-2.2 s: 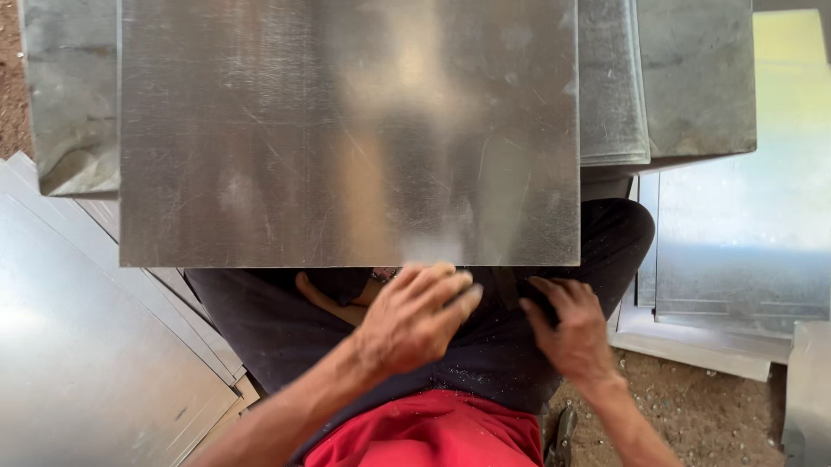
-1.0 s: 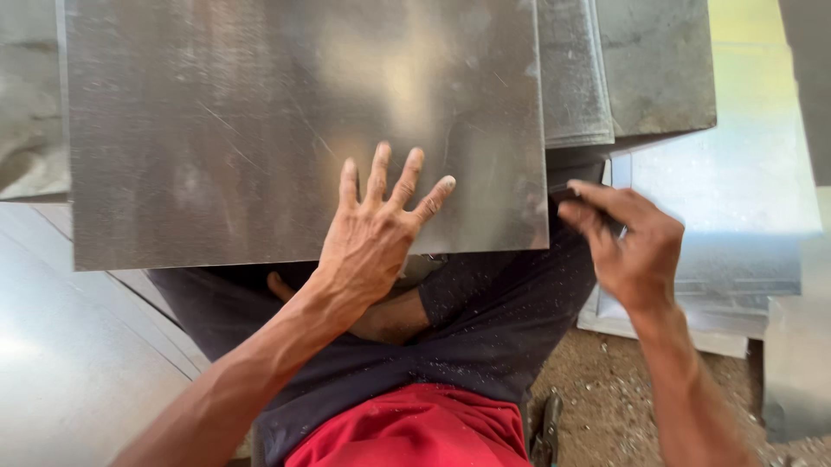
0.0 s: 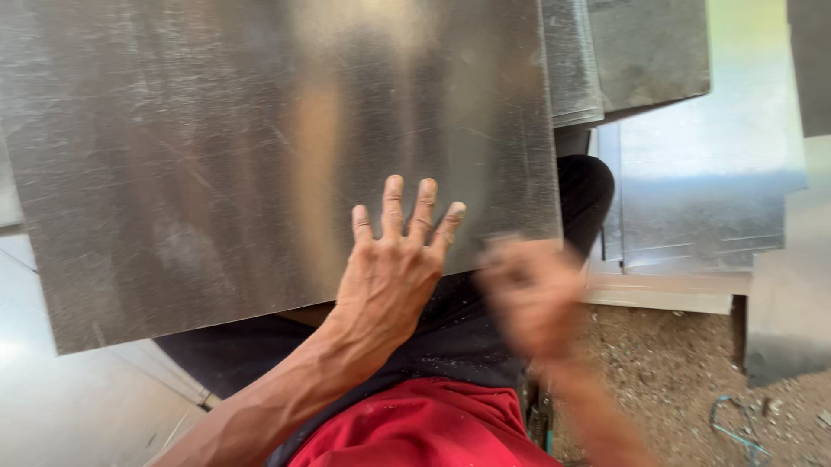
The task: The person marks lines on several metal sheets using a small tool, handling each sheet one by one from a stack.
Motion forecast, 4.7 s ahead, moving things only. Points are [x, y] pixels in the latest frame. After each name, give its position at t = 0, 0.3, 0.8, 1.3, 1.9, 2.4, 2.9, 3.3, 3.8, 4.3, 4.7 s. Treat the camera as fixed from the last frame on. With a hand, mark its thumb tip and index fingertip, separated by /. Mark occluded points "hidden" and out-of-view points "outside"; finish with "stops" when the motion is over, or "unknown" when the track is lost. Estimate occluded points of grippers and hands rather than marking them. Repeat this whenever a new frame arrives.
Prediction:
rectangular metal sheet: [279, 123] [269, 129] [272, 137] [195, 96] [196, 119] [255, 90] [268, 98] [294, 105] [302, 107] [238, 85] [225, 78]
small dark scribing tool: [491, 252] [628, 243] [562, 274] [516, 225] [458, 173] [413, 132] [501, 271] [413, 287] [530, 262] [502, 234] [421, 159]
left hand: [401, 272]/[448, 202] [400, 272]/[446, 208] [405, 272]/[448, 215] [304, 256]/[370, 195] [295, 302]/[351, 261] [294, 287]/[338, 226] [348, 270]/[385, 194] [392, 279]/[417, 201] [386, 267]/[420, 199] [265, 264]/[318, 208] [290, 258]/[331, 197]
right hand: [471, 250]/[483, 241] [619, 233]/[617, 227] [541, 271]/[546, 270] [517, 228]/[518, 215] [521, 264]/[504, 266] [445, 138]/[440, 129] [488, 266]/[491, 255] [413, 281]/[430, 257] [526, 275]/[530, 262] [508, 236]/[509, 219] [442, 155]/[433, 147]

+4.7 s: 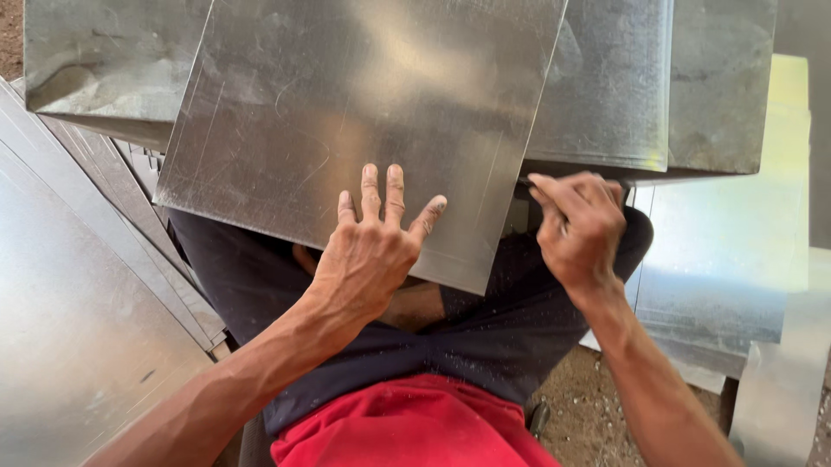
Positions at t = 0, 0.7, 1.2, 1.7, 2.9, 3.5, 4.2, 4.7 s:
rectangular metal sheet: [383, 65] [362, 88] [307, 62] [302, 98] [328, 105] [318, 105] [294, 87] [295, 84]
small dark scribing tool: [532, 184] [568, 187] [597, 189] hidden hidden [449, 292] [529, 176] hidden
left hand: [380, 241]/[439, 196] [302, 261]/[371, 237] [411, 191]/[463, 131] [386, 273]/[452, 216] [424, 254]/[482, 205] [416, 261]/[477, 205] [387, 237]/[438, 192] [380, 258]/[434, 218]
right hand: [546, 185]/[542, 176] [554, 289]/[554, 282] [587, 198]/[594, 180] [535, 243]/[542, 248] [586, 245]/[589, 240] [483, 288]/[486, 275] [536, 179]/[533, 172] [491, 316]/[483, 306]

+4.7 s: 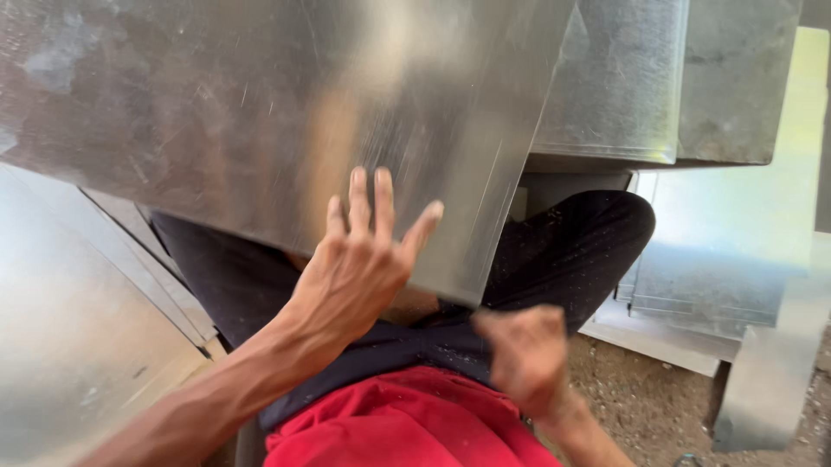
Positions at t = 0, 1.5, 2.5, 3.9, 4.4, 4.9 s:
rectangular metal sheet: [279, 84] [458, 106] [425, 94] [793, 165] outside outside
rectangular metal sheet: [621, 71] [621, 71] [621, 71] [621, 71] [621, 71] [567, 1]
small dark scribing tool: hidden [518, 290] [597, 300] [715, 427] [713, 423] [678, 337]
left hand: [376, 257]/[429, 215] [461, 296]/[505, 212] [398, 251]/[459, 212] [532, 297]/[524, 286] [732, 315]/[710, 300] [520, 159]/[504, 70]
right hand: [491, 312]/[482, 303] [510, 277]/[521, 267] [582, 283]/[588, 274] [713, 401]/[697, 402] [725, 401]/[717, 388] [677, 326]/[662, 308]

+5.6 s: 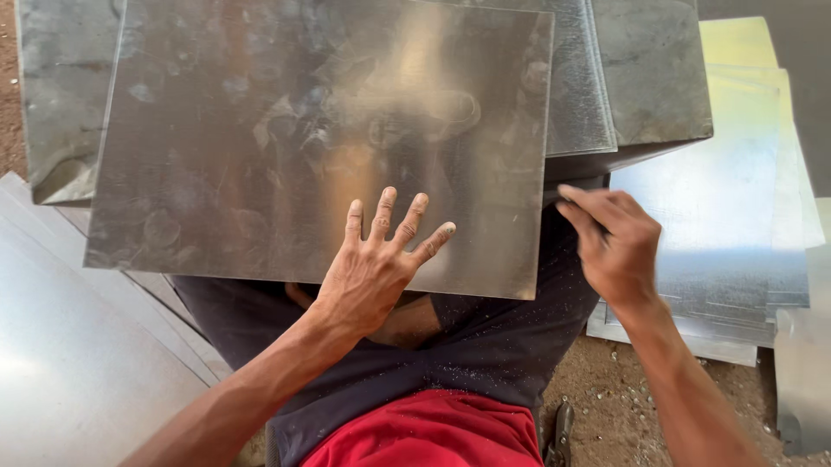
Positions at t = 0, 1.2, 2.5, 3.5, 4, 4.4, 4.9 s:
rectangular metal sheet: [325, 136] [353, 140] [315, 133] [333, 150] [353, 125] [373, 125] [384, 132]
small dark scribing tool: [558, 198] [660, 290] [559, 301] [608, 263] [473, 168] [500, 213] [538, 277]
left hand: [387, 276]/[446, 226] [434, 272]/[489, 216] [392, 263]/[455, 220] [286, 300]/[354, 270] [345, 278]/[391, 231] [398, 283]/[442, 221] [421, 283]/[452, 220]
right hand: [566, 214]/[567, 200] [638, 265]/[638, 264] [538, 288]/[542, 288] [601, 250]/[586, 236] [492, 173]/[491, 168] [516, 312]/[512, 309] [503, 269]/[505, 261]

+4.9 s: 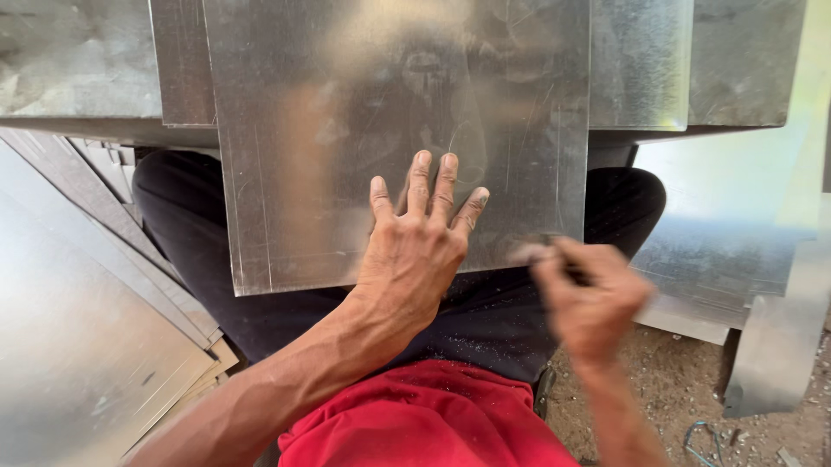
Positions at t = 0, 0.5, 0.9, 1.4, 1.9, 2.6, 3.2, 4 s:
rectangular metal sheet: [400, 71] [377, 67] [371, 67] [330, 26] [336, 19] [291, 37] [283, 62] [281, 78]
small dark scribing tool: [565, 262] [603, 259] [447, 294] [509, 118] [571, 178] [644, 249] [525, 110] hidden
left hand: [430, 257]/[475, 188] [419, 257]/[466, 185] [413, 246]/[457, 181] [353, 224]/[412, 166] [351, 228]/[409, 169] [408, 167]/[455, 99] [339, 229]/[415, 177] [376, 234]/[437, 166]
right hand: [527, 250]/[529, 240] [606, 266]/[595, 252] [477, 275]/[480, 270] [517, 131]/[518, 120] [479, 264]/[459, 260] [652, 237]/[632, 223] [547, 118]/[543, 102] [465, 219]/[470, 210]

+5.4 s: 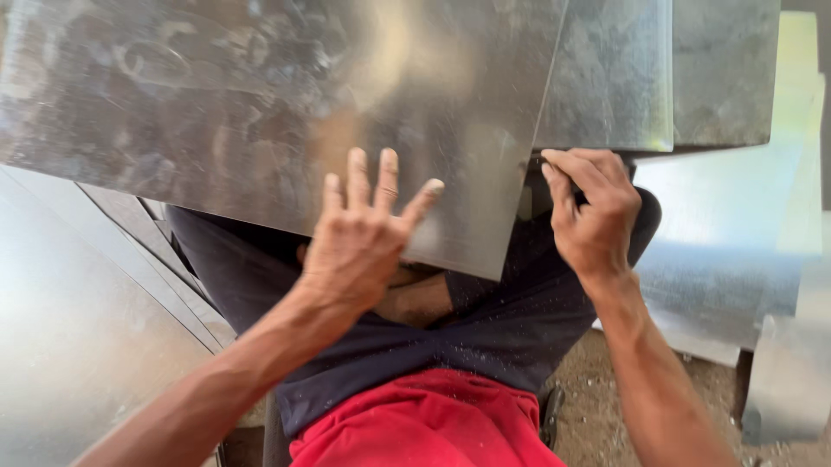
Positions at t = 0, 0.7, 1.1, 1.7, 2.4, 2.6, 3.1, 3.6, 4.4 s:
rectangular metal sheet: [279, 78] [347, 95] [364, 79] [393, 89] [401, 87] [403, 95] [337, 71] [313, 62] [537, 140]
small dark scribing tool: [539, 160] [630, 278] [505, 138] [588, 257] [639, 278] [592, 268] [585, 262] [618, 312] [666, 381]
left hand: [370, 231]/[426, 181] [261, 267]/[344, 231] [346, 250]/[402, 201] [435, 248]/[483, 193] [444, 276]/[488, 201] [449, 285]/[489, 201] [335, 240]/[400, 200] [324, 240]/[383, 193] [374, 285]/[366, 279]
right hand: [551, 182]/[552, 172] [626, 260]/[609, 241] [528, 150]/[528, 140] [589, 264]/[594, 254] [649, 280]/[640, 265] [589, 275]/[594, 261] [582, 247]/[586, 234] [498, 241]/[487, 232] [647, 360]/[641, 375]

